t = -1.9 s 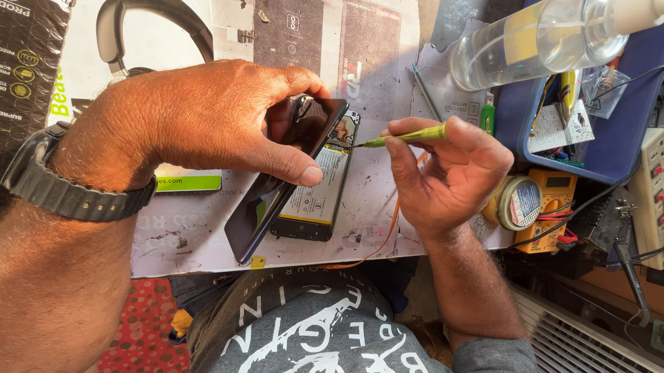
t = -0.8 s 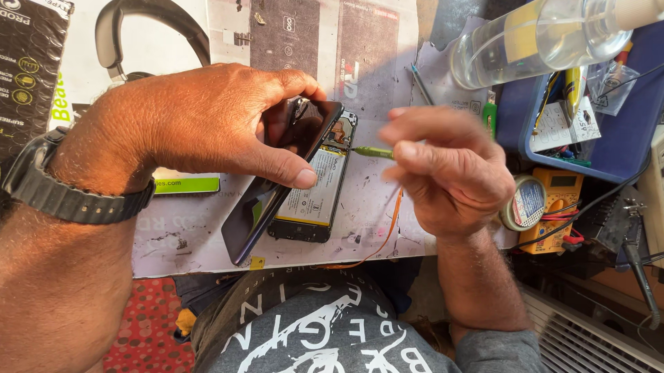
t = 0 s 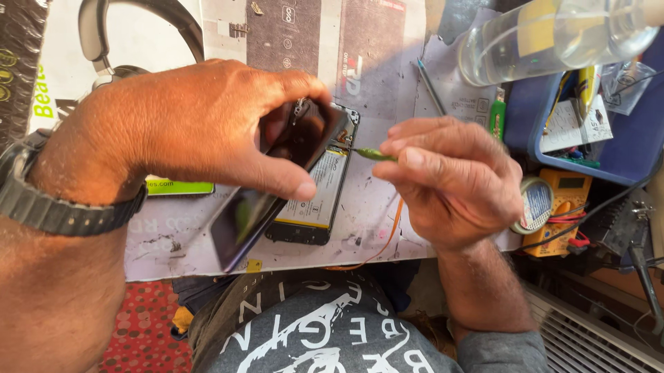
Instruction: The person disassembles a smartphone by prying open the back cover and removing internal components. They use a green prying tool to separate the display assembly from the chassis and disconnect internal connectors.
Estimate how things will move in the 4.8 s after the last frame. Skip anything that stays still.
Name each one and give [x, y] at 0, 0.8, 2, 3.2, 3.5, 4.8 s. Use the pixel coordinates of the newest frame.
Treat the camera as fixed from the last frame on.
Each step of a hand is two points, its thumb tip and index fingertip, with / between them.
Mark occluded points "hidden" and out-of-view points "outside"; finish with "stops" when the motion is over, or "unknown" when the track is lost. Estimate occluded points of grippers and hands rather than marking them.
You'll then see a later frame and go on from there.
small yellow-green screwdriver: [403, 161] [392, 150] [394, 152] [396, 158] [397, 155] [416, 213]
left hand: [312, 199]/[324, 97] [307, 206]/[315, 104] [309, 204]/[316, 105] [316, 203]/[325, 117] [312, 202]/[323, 115] [305, 182]/[326, 103]
right hand: [375, 169]/[407, 147] [387, 168]/[399, 144] [388, 163]/[400, 140] [380, 168]/[405, 145] [406, 153]/[430, 129] [420, 225]/[403, 188]

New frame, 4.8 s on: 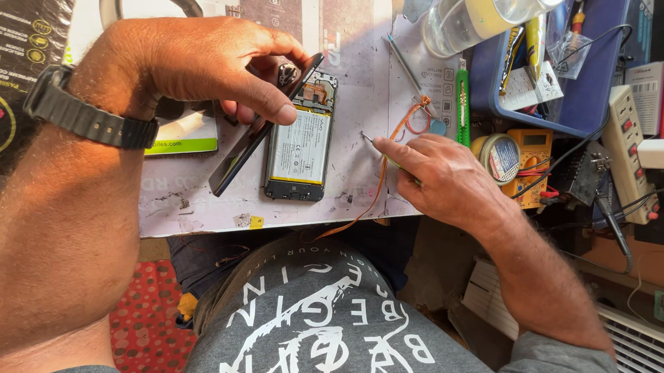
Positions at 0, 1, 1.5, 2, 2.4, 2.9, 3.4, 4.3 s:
small yellow-green screwdriver: [394, 162] [396, 153] [391, 135] [384, 136] hidden hidden hidden hidden
right hand: [399, 174]/[380, 139] [408, 166]/[377, 109] [403, 143]/[393, 128] [386, 134]/[383, 125] [365, 129]/[384, 137] [373, 134]/[377, 117] [373, 131]/[379, 121] [398, 170]/[404, 147]

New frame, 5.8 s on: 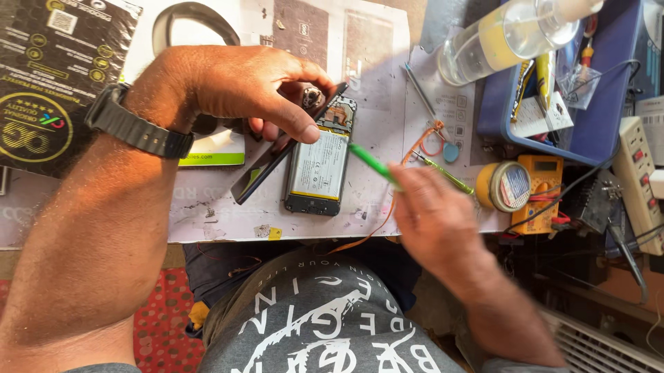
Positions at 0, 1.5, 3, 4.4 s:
dark phone back cover: [288, 144] [288, 144] [286, 158] [289, 151]
green utility knife: [382, 169] [385, 184] [385, 162] [425, 151]
left hand: [314, 143]/[332, 91] [321, 143]/[333, 91] [315, 157]/[328, 113] [313, 150]/[338, 97]
right hand: [397, 192]/[395, 163] [388, 188]/[383, 160] [389, 176]/[391, 157] [434, 178]/[437, 155]

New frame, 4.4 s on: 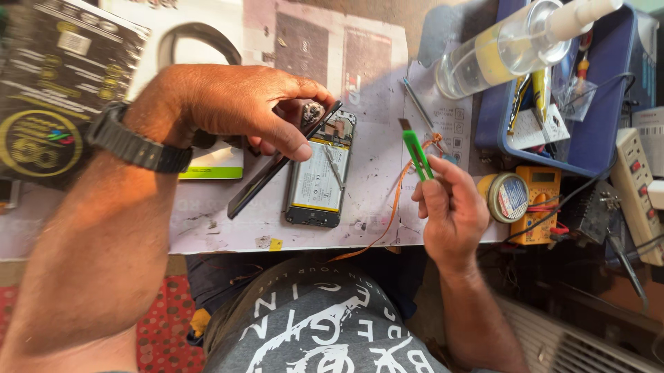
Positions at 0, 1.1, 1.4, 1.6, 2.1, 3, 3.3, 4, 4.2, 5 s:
dark phone back cover: [283, 160] [210, 111] [220, 109] [227, 99] [228, 84] [213, 72] [248, 78] [277, 92] [276, 92] [267, 93]
green utility knife: [418, 157] [480, 227] [493, 185] [481, 171] [457, 163] stops
black SIM tray: hidden [284, 136] [284, 136] [284, 136] [284, 136] [282, 135] [257, 96] [286, 112] [285, 112] [277, 112]
thin silver metal bracket: [334, 166] [334, 166] [334, 166] [334, 166] [334, 166] [334, 166] [334, 166] [350, 155] [354, 149] [280, 106]
left hand: [305, 158]/[332, 106] [212, 40]/[243, 28] [208, 29]/[225, 35] [201, 32]/[209, 40] [220, 51]/[235, 41] [207, 38]/[218, 21] [239, 53]/[245, 36] [259, 70]/[253, 47] [260, 71]/[253, 49] [251, 67]/[245, 48]
right hand: [428, 184]/[432, 161] [456, 204]/[471, 192] [473, 179]/[489, 163] [467, 175]/[485, 157] [380, 157]/[384, 147] [287, 139]/[274, 130] [282, 107]/[279, 88] [351, 168]/[360, 155] [355, 166]/[358, 152] [314, 141]/[311, 133]

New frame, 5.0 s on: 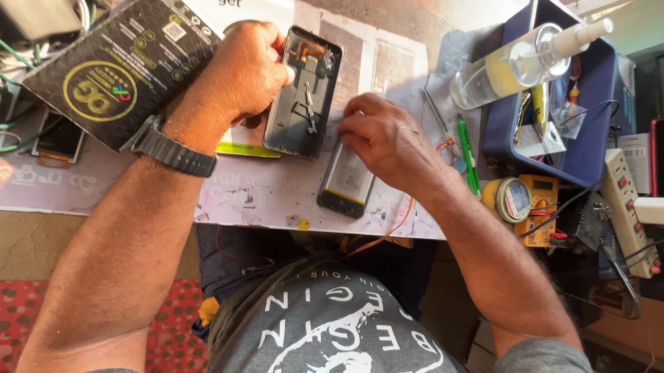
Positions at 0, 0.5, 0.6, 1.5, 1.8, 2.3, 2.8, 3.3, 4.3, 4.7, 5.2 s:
dark phone back cover: [303, 93] [303, 93] [306, 91] [304, 103] [308, 102] [318, 102] stops
black SIM tray: [306, 112] [307, 112] [310, 109] [303, 123] [308, 121] [322, 120] stops
thin silver metal bracket: [309, 107] [310, 105] [313, 102] [308, 116] [313, 115] [330, 114] stops
black screen protector package: [122, 68] [122, 68] [122, 68] [122, 68] [122, 68] [122, 68] [113, 69] [102, 70] [111, 77] stops
left hand: [288, 72]/[284, 55] [286, 70]/[286, 59] [288, 67]/[287, 56] [296, 62]/[291, 60] [298, 64]/[286, 66] [296, 68]/[293, 61] [266, 75]/[273, 65] [261, 80]/[271, 66] [262, 79]/[266, 67] [263, 79]/[266, 68] [264, 73]/[269, 63]
right hand: [342, 136]/[339, 130] [331, 142]/[336, 138] [334, 139]/[340, 137] [398, 161]/[401, 158] [392, 169]/[396, 167] [394, 151]/[400, 152] [397, 150]/[402, 150] [362, 125]/[367, 130] [393, 152]/[397, 151] [391, 153]/[400, 153] [319, 110]/[328, 115]

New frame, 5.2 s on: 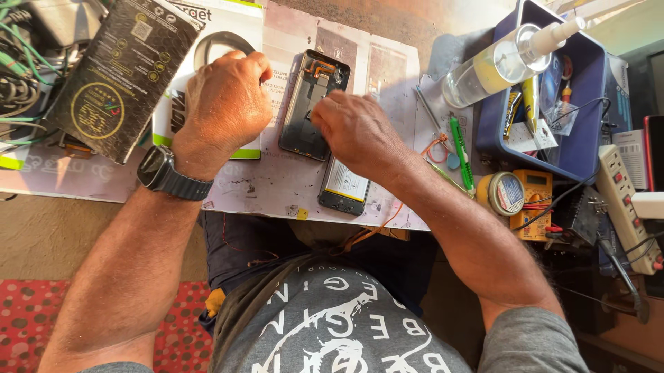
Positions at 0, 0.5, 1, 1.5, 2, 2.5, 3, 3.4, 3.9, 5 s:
phone chassis with exposed battery: [350, 164] [350, 164] [352, 163] [355, 184] [350, 192] [363, 190] [372, 171] [381, 173] [373, 186] [376, 187]
left hand: [263, 83]/[268, 73] [300, 130]/[297, 112] [342, 208]/[336, 189] [343, 208]/[333, 189] [329, 246]/[344, 207] [335, 235]/[355, 205] [320, 199]/[311, 156] [379, 177]/[375, 155] [373, 188]/[383, 175] [379, 194]/[387, 177]
right hand: [316, 115]/[325, 119] [410, 179]/[415, 167] [367, 134]/[371, 114] [380, 139]/[393, 130] [374, 159]/[376, 143] [394, 172]/[402, 143] [391, 164]/[400, 123] [402, 168]/[408, 115] [482, 175]/[488, 166] [500, 153]/[507, 143]

